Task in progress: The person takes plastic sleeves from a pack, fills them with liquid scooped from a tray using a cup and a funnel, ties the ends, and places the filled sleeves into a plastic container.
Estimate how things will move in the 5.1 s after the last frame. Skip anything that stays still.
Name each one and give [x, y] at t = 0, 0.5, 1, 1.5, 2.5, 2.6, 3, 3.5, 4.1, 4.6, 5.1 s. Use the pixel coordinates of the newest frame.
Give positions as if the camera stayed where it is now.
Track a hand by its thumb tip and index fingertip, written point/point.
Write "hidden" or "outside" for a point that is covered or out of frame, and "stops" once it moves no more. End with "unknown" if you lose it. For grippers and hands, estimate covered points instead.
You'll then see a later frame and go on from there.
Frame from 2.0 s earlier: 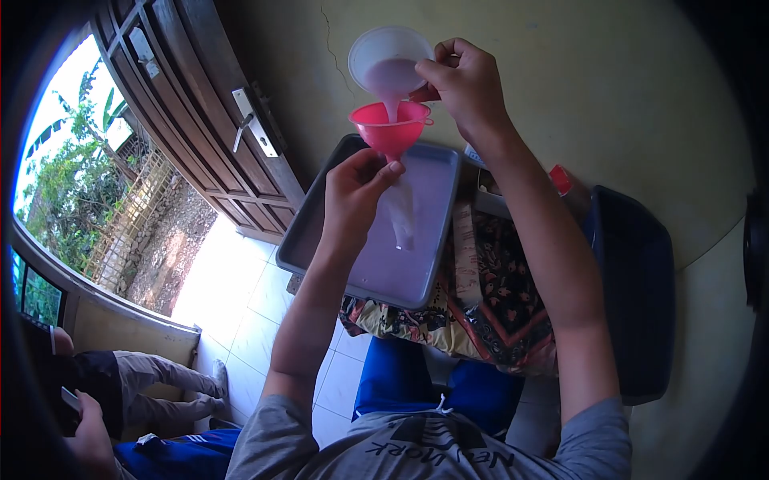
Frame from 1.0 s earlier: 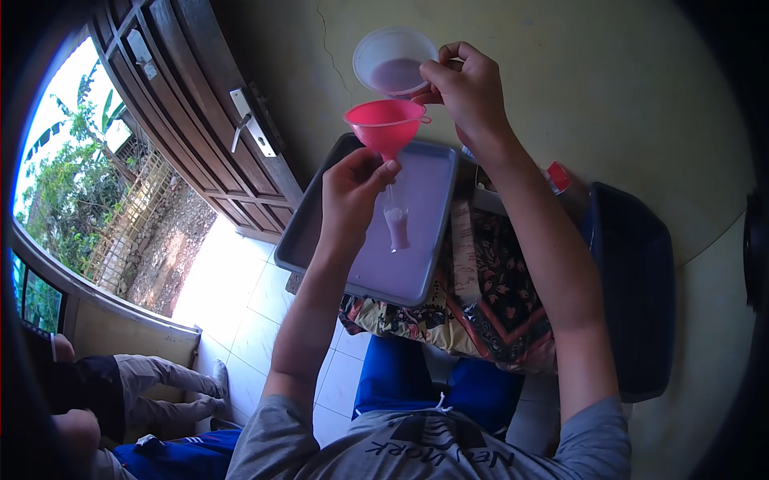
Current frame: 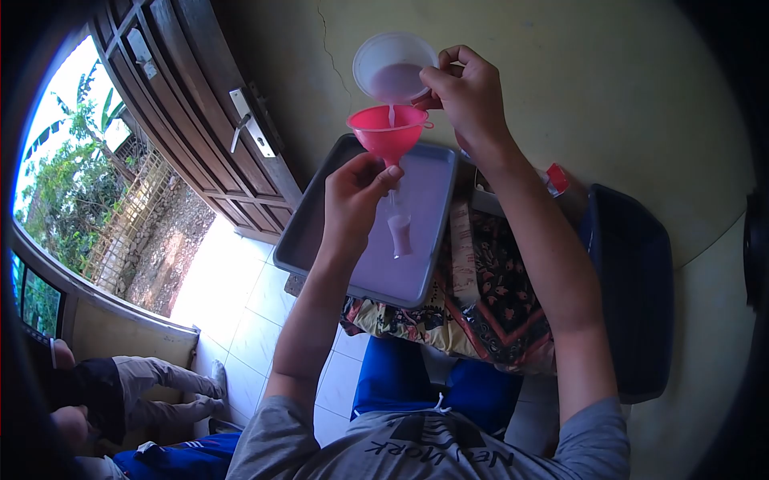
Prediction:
translucent plastic cup: [394, 68] [397, 69] [393, 68] [469, 79] [512, 235] [510, 235] [516, 240] [530, 253] stops
pink plastic funnel: [387, 129] [387, 130] [390, 130] [399, 116] [497, 225] [495, 226] [516, 235] [550, 210] [517, 231] [532, 236] [532, 236]
filled plastic sleeve: [396, 221] [397, 222] [397, 223] [411, 218] [498, 285] [497, 285] [500, 291] [497, 280] [504, 267] [520, 262] [516, 293]
right hand: [422, 69]/[433, 71] [427, 68]/[433, 69] [424, 68]/[435, 68] [499, 82]/[503, 84] [515, 242]/[523, 246] [513, 241]/[522, 244] [566, 259]/[575, 232] [559, 228]/[562, 223] [527, 250]/[535, 226] [526, 235]/[527, 229] [535, 253]/[533, 251]

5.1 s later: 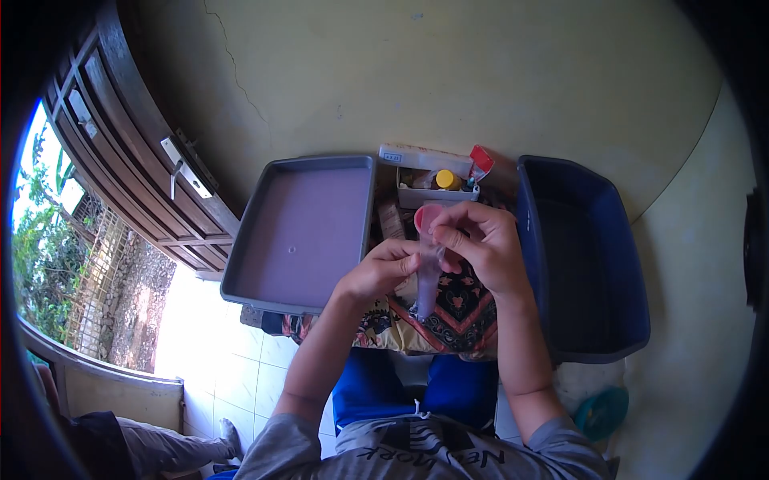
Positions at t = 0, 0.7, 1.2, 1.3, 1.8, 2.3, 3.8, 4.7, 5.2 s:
filled plastic sleeve: [428, 278] [420, 267] [419, 291] [419, 292] [415, 301] [416, 298] [421, 293] [414, 300] [421, 302]
left hand: [420, 259]/[448, 263] [427, 255]/[434, 268] [425, 267]/[429, 270] [426, 269]/[429, 270] [427, 279]/[431, 281] [426, 293]/[427, 290] [426, 292]/[428, 283] [420, 300]/[419, 289] [428, 306]/[423, 298]
right hand: [435, 235]/[434, 233] [451, 228]/[446, 220] [441, 266]/[430, 253] [437, 268]/[430, 255] [433, 274]/[436, 272] [443, 271]/[451, 279] [434, 286]/[438, 284] [423, 292]/[428, 295] [436, 299]/[443, 298]

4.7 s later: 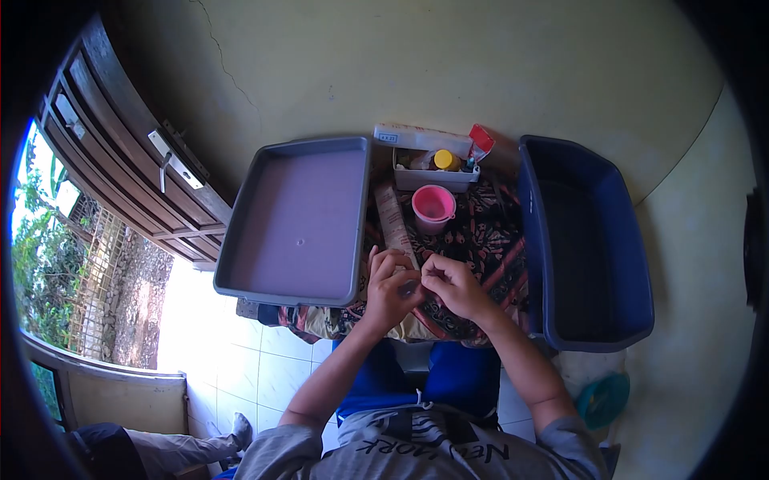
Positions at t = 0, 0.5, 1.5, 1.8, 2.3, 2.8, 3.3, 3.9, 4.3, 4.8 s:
filled plastic sleeve: [413, 288] [420, 289] [417, 287] [419, 285] [421, 288] [418, 284] [415, 291] [423, 300] [426, 306] [424, 287]
left hand: [420, 287]/[418, 276] [428, 293]/[423, 285] [428, 279]/[424, 272] [431, 282]/[426, 275] [429, 280]/[425, 273] [431, 280]/[428, 271] [419, 284]/[423, 276] [421, 287]/[423, 283] [428, 298]/[423, 289] [439, 290]/[422, 280]
right hand: [423, 279]/[427, 283] [436, 287]/[444, 285] [433, 277]/[436, 275] [437, 280]/[440, 278] [435, 284]/[436, 273] [439, 272]/[436, 260] [428, 283]/[426, 270] [421, 295]/[427, 297] [432, 281]/[449, 307] [447, 272]/[459, 300]

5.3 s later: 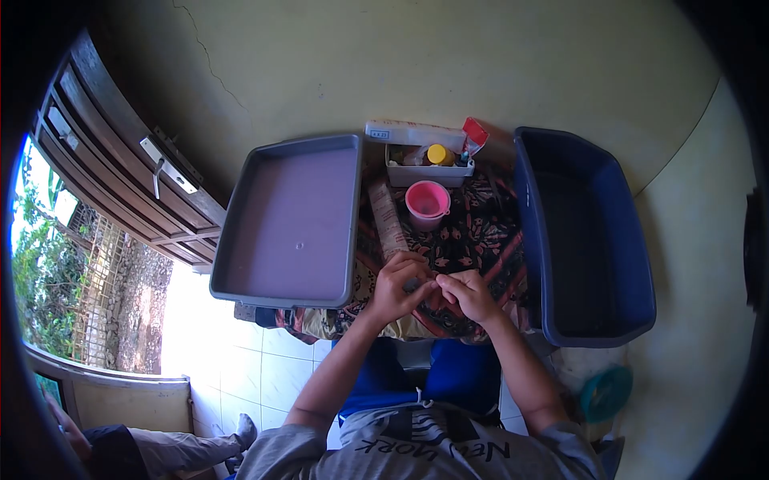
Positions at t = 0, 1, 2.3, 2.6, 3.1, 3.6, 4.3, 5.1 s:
filled plastic sleeve: [427, 289] [433, 298] [434, 293] [435, 296] [438, 268] [456, 254] [565, 260] [543, 183]
left hand: [434, 285]/[422, 280] [442, 293]/[432, 277] [433, 284]/[431, 279] [447, 298]/[439, 273] [441, 285]/[432, 265] [421, 264]/[417, 249] [526, 254]/[526, 247] [540, 178]/[538, 175]
right hand: [442, 274]/[452, 300] [449, 275]/[460, 306] [443, 270]/[457, 305] [448, 257]/[457, 292] [465, 247]/[471, 250] [489, 251]/[484, 235] [587, 272]/[586, 253] [545, 190]/[539, 182]

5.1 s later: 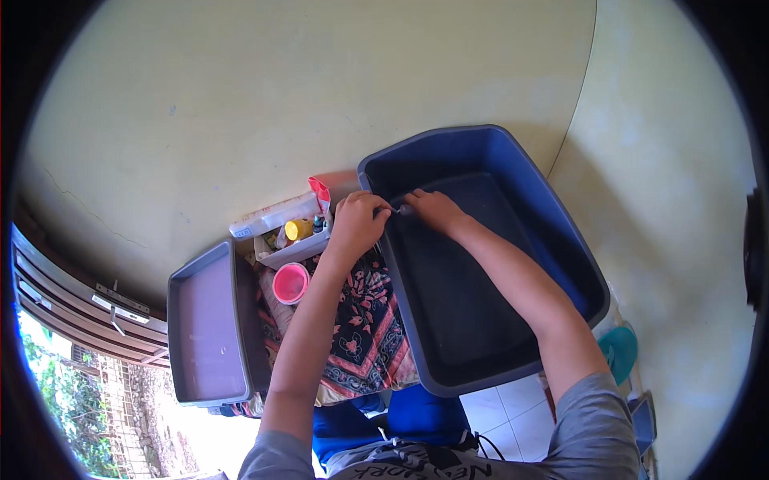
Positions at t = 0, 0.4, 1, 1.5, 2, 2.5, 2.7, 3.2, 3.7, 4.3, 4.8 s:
left hand: [384, 213]/[383, 210] [379, 201]/[385, 204] [380, 189]/[386, 195] [384, 191]/[386, 179] [371, 241]/[367, 227] [316, 333]/[314, 320] [296, 357]/[293, 343] [294, 369]/[282, 350] [282, 354]/[279, 343] [282, 359]/[288, 351] [282, 358]/[287, 351]
right hand: [417, 210]/[409, 204] [414, 208]/[404, 200] [421, 194]/[415, 189] [422, 201]/[416, 186] [415, 245]/[418, 232] [378, 341]/[381, 326] [335, 383]/[334, 369] [312, 360]/[311, 352] [308, 354]/[304, 349] [304, 355]/[292, 349] [300, 348]/[298, 345]

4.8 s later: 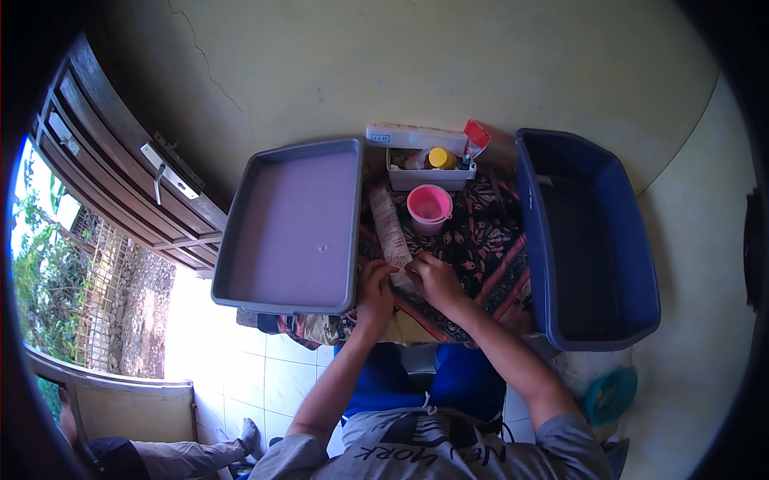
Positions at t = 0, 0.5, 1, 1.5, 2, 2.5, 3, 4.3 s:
pink plastic funnel: [429, 204] [429, 204] [429, 204] [429, 204] [429, 204] [429, 204] [429, 204] [446, 193]
empty clear plastic sleeve: hidden hidden hidden [409, 278] [412, 274] [438, 251] [443, 273] [418, 258]
left hand: [384, 279]/[394, 273] [397, 289]/[404, 280] [401, 289]/[404, 280] [402, 280]/[394, 266] [402, 275]/[402, 262] [402, 276]/[404, 260] [432, 272]/[432, 254] [416, 249]/[409, 249]
right hand: [413, 273]/[411, 270] [413, 271]/[413, 266] [415, 268]/[414, 267] [414, 269]/[412, 265] [419, 268]/[417, 265] [461, 247]/[461, 244] [451, 256]/[450, 240] [457, 203]/[456, 198]

